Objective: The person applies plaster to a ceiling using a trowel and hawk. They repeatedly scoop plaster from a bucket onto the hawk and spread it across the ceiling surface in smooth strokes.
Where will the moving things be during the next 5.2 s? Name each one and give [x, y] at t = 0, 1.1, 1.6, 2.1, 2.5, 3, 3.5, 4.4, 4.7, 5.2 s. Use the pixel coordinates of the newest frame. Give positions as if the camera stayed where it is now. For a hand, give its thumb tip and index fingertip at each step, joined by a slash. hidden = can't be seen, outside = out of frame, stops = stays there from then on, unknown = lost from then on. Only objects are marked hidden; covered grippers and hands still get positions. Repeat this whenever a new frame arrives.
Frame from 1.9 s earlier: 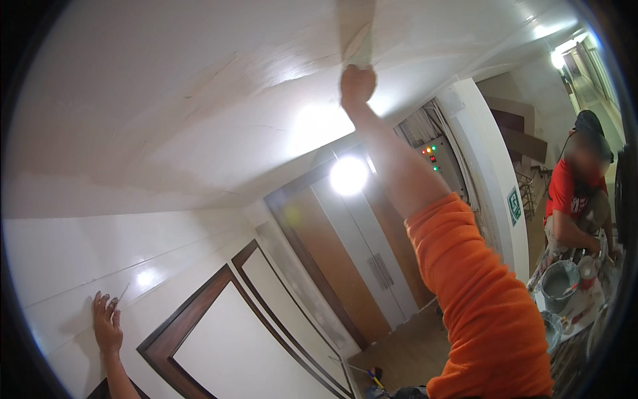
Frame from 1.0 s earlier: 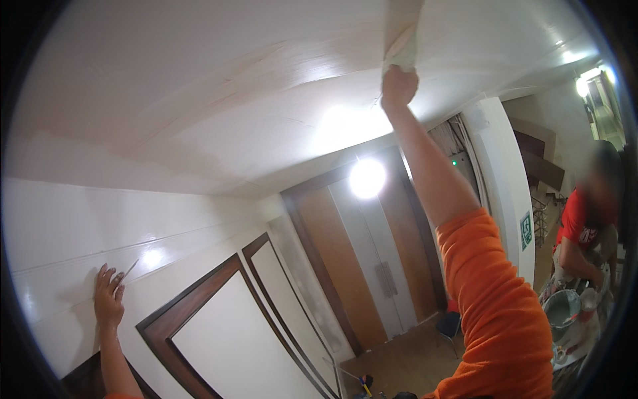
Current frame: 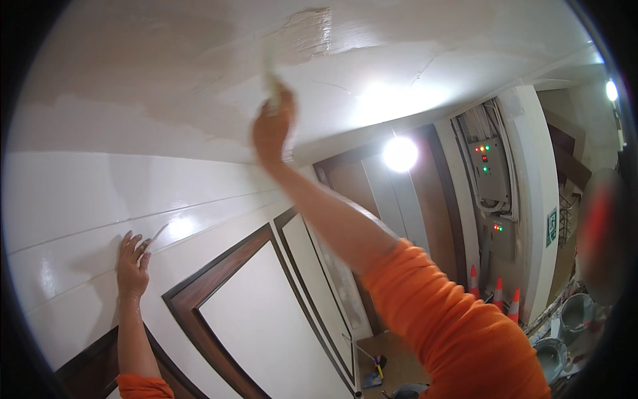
green plastic plaster spreader: [271, 75] [255, 91] [261, 58] [264, 101] [216, 98] [182, 120] [188, 99] [238, 75] [186, 125] [407, 24]
right hand: [269, 105]/[283, 75] [259, 114]/[269, 83] [253, 93]/[260, 61] [258, 116]/[266, 95] [222, 129]/[222, 99] [193, 149]/[195, 120] [192, 132]/[188, 106] [230, 115]/[237, 82] [199, 150]/[196, 121] [393, 47]/[408, 35]

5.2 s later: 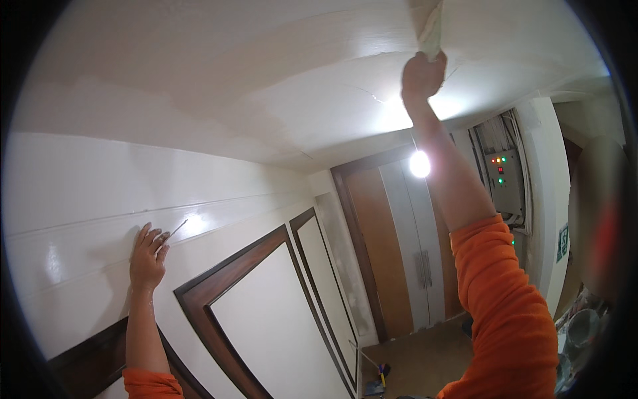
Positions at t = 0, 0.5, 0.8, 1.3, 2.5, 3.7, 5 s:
green plastic plaster spreader: [432, 35] [194, 109] [238, 149] [247, 97] [158, 80] [268, 239] [229, 115]
metal putty knife: [175, 230] [173, 229] [174, 228] [192, 220] hidden [171, 225] [75, 185]
left hand: [164, 247]/[165, 237] [161, 246]/[161, 235] [164, 246]/[163, 235] [173, 240]/[173, 230] [164, 245]/[163, 237] [159, 241]/[156, 230] [66, 207]/[60, 183]
right hand: [418, 57]/[432, 46] [195, 145]/[198, 110] [229, 170]/[237, 157] [209, 117]/[217, 110] [136, 110]/[149, 100] [274, 256]/[275, 246] [202, 124]/[217, 120]

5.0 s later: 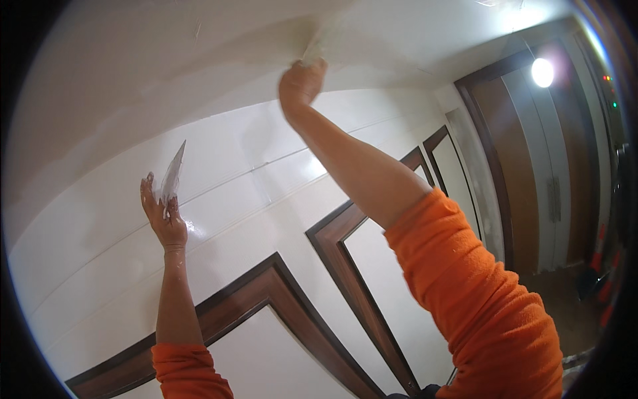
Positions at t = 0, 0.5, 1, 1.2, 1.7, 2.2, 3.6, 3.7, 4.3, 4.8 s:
green plastic plaster spreader: [314, 48] [322, 58] [298, 81] [323, 54] [303, 69] [195, 78] [249, 82] [266, 49] [177, 59] [238, 45]
metal putty knife: [172, 174] [171, 180] [164, 185] [174, 174] [166, 182] [166, 185] [164, 185] [167, 185] [166, 180] [161, 187]
right hand: [288, 67]/[302, 57] [304, 71]/[307, 69] [289, 101]/[293, 90] [302, 74]/[307, 72] [291, 88]/[298, 81] [209, 119]/[215, 83] [239, 108]/[245, 76] [239, 83]/[257, 51] [184, 97]/[161, 76] [215, 78]/[235, 50]

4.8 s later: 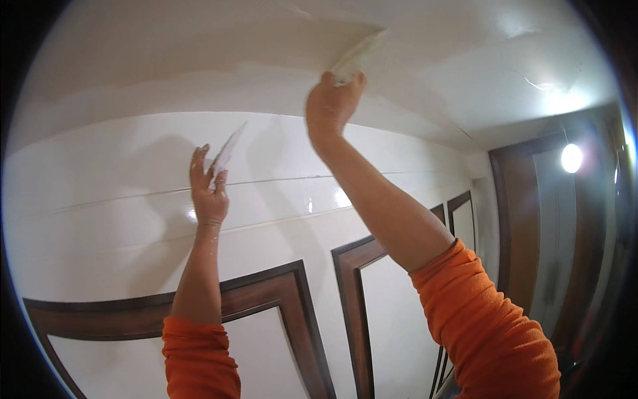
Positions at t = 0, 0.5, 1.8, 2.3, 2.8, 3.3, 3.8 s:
green plastic plaster spreader: [356, 58] [276, 42] [370, 90] [311, 56] [240, 28] [192, 65] [286, 48]
metal putty knife: [226, 154] [221, 149] [230, 141] [227, 142] [224, 144] [216, 144] [221, 147]
left hand: [224, 167]/[223, 154] [220, 165]/[207, 148] [229, 164]/[219, 148] [229, 164]/[226, 150] [222, 166]/[220, 152] [213, 169]/[209, 155] [217, 164]/[205, 148]
right hand: [325, 77]/[350, 61] [281, 78]/[259, 56] [370, 104]/[353, 91] [105, 60]/[87, 62] [281, 60]/[260, 52] [209, 84]/[199, 80] [314, 76]/[302, 70]

